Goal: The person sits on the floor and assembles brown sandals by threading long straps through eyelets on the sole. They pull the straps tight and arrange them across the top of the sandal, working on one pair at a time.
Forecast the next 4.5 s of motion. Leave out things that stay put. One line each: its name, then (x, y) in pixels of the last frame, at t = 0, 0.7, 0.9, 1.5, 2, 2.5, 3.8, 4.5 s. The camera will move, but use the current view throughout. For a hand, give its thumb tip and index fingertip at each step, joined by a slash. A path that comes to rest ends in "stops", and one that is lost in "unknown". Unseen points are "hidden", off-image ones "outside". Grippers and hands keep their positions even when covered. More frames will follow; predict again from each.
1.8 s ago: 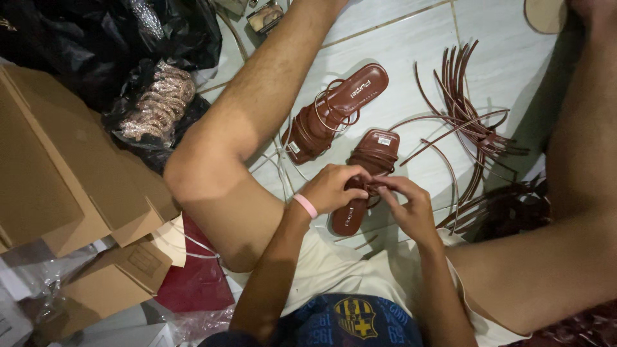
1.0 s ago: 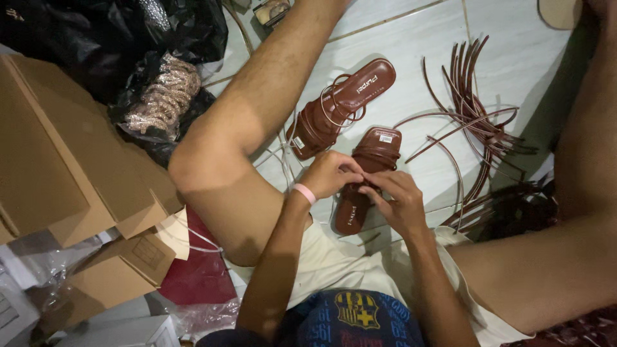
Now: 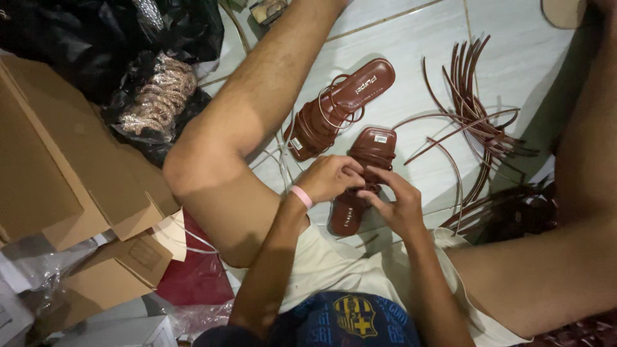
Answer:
left hand: (360, 181)/(360, 172) (362, 178)/(360, 177) (362, 178)/(360, 176) (365, 182)/(362, 177) (368, 177)/(367, 177) (366, 181)/(363, 180) (368, 184)/(370, 177) (372, 201)/(374, 188)
right hand: (362, 192)/(370, 169) (366, 186)/(370, 175) (365, 186)/(371, 177) (364, 191)/(370, 172) (369, 185)/(374, 176) (369, 187)/(376, 181) (384, 192)/(379, 193) (384, 189)/(375, 190)

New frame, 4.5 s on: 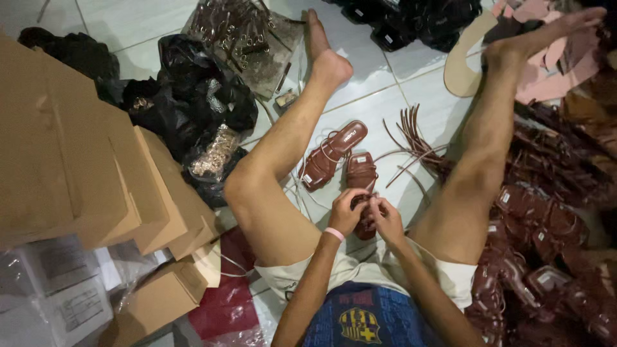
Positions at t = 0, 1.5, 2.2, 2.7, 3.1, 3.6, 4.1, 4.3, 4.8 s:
brown strappy sandal: (362, 191) (368, 187) (367, 184) (368, 185) (371, 184) (366, 179) (363, 179) (362, 178) (373, 182)
left hand: (365, 202)/(365, 192) (370, 196)/(371, 192) (374, 196)/(372, 179) (370, 195)/(371, 189) (369, 194)/(370, 190) (368, 192)/(358, 170) (358, 192)/(366, 180) (361, 192)/(368, 181) (364, 194)/(371, 186)
right hand: (374, 202)/(368, 207) (375, 205)/(376, 211) (374, 200)/(373, 211) (372, 199)/(372, 210) (372, 200)/(377, 206) (385, 187)/(381, 172) (375, 186)/(369, 176) (375, 189)/(371, 180) (375, 184)/(372, 181)

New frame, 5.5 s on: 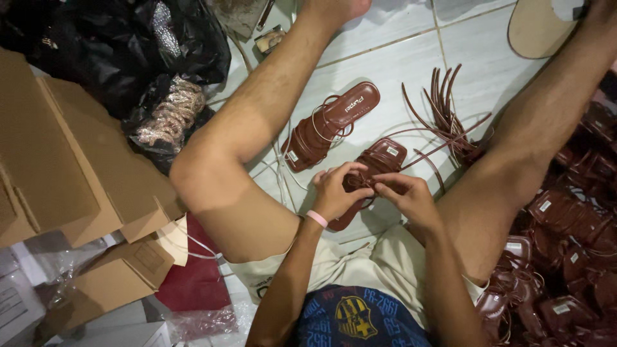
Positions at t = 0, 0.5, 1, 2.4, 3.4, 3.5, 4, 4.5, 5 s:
left hand: (373, 193)/(364, 170) (374, 188)/(369, 167) (368, 185)/(365, 162) (369, 194)/(368, 169) (372, 181)/(370, 173) (370, 181)/(371, 172) (373, 192)/(372, 154) (360, 184)/(367, 166) (369, 190)/(373, 171)
right hand: (377, 188)/(374, 179) (377, 183)/(374, 177) (384, 176)/(377, 166) (380, 191)/(385, 172) (381, 184)/(381, 172) (381, 184)/(380, 171) (381, 190)/(385, 168) (382, 186)/(388, 173) (381, 184)/(385, 175)

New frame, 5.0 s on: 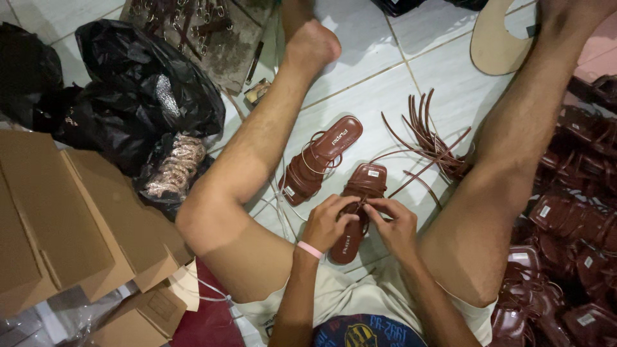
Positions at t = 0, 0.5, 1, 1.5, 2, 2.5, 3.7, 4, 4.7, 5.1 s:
left hand: (355, 216)/(356, 198) (359, 215)/(358, 206) (352, 217)/(353, 209) (349, 210)/(356, 206) (349, 210)/(349, 208) (349, 212)/(349, 212) (354, 212)/(353, 213) (351, 212)/(350, 213) stops
right hand: (368, 208)/(370, 199) (367, 214)/(368, 209) (369, 214)/(369, 207) (369, 211)/(370, 206) (366, 212)/(368, 210) (354, 217)/(357, 210) (355, 223)/(355, 210) (354, 225)/(357, 213) (356, 220)/(357, 213) (357, 218)/(357, 212)

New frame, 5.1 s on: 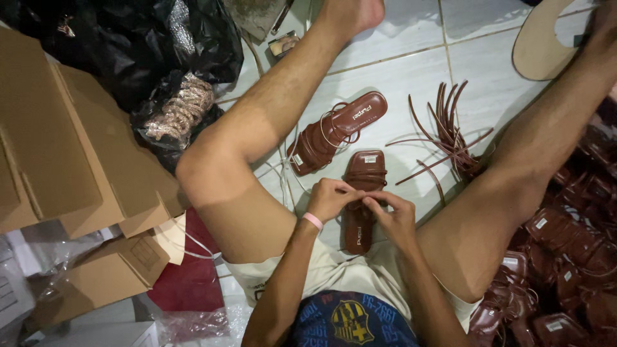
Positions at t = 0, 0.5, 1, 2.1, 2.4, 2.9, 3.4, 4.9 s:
brown strappy sandal: (362, 200) (362, 200) (366, 200) (358, 193) (356, 205) (352, 208) (369, 216) (394, 203)
long thin brown straps: (444, 158) (444, 158) (444, 158) (444, 158) (444, 158) (444, 158) (437, 171) (441, 135)
left hand: (361, 193)/(355, 194) (362, 191)/(353, 197) (369, 212)/(367, 192) (362, 202)/(337, 188) (357, 206)/(347, 191) (352, 210)/(348, 195) (363, 208)/(353, 187) (399, 172)/(413, 164)
right hand: (367, 200)/(368, 195) (362, 204)/(367, 202) (374, 209)/(378, 187) (370, 196)/(367, 193) (370, 196)/(367, 193) (364, 197)/(363, 194) (417, 177)/(430, 172) (424, 149)/(422, 143)

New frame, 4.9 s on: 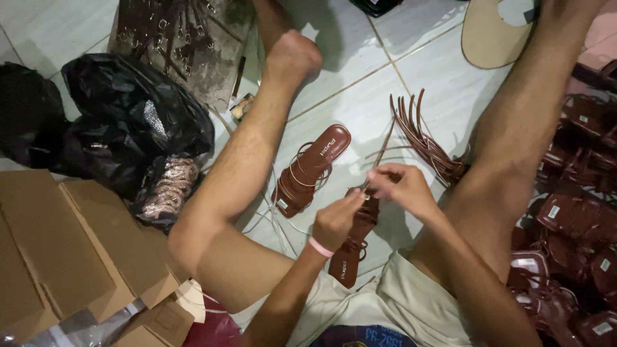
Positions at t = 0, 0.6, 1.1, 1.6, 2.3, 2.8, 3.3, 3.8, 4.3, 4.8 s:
long thin brown straps: (378, 162) (373, 169) (360, 167) (374, 152) (376, 166) (369, 170) (367, 172) (364, 175) (369, 196) (377, 206)
left hand: (352, 204)/(361, 194) (367, 212)/(361, 188) (337, 178)/(324, 155) (348, 185)/(352, 181) (360, 197)/(353, 181) (354, 219)/(364, 215) (363, 213)/(363, 210) (361, 201)/(361, 196) (357, 194)/(354, 189) (362, 201)/(363, 197)
right hand: (373, 175)/(374, 169) (373, 175)/(372, 169) (404, 174)/(390, 161) (416, 143)/(423, 116) (374, 172)/(371, 171) (365, 181)/(364, 182) (368, 180)/(363, 180) (370, 177)/(363, 178) (396, 194)/(378, 190) (386, 209)/(382, 195)

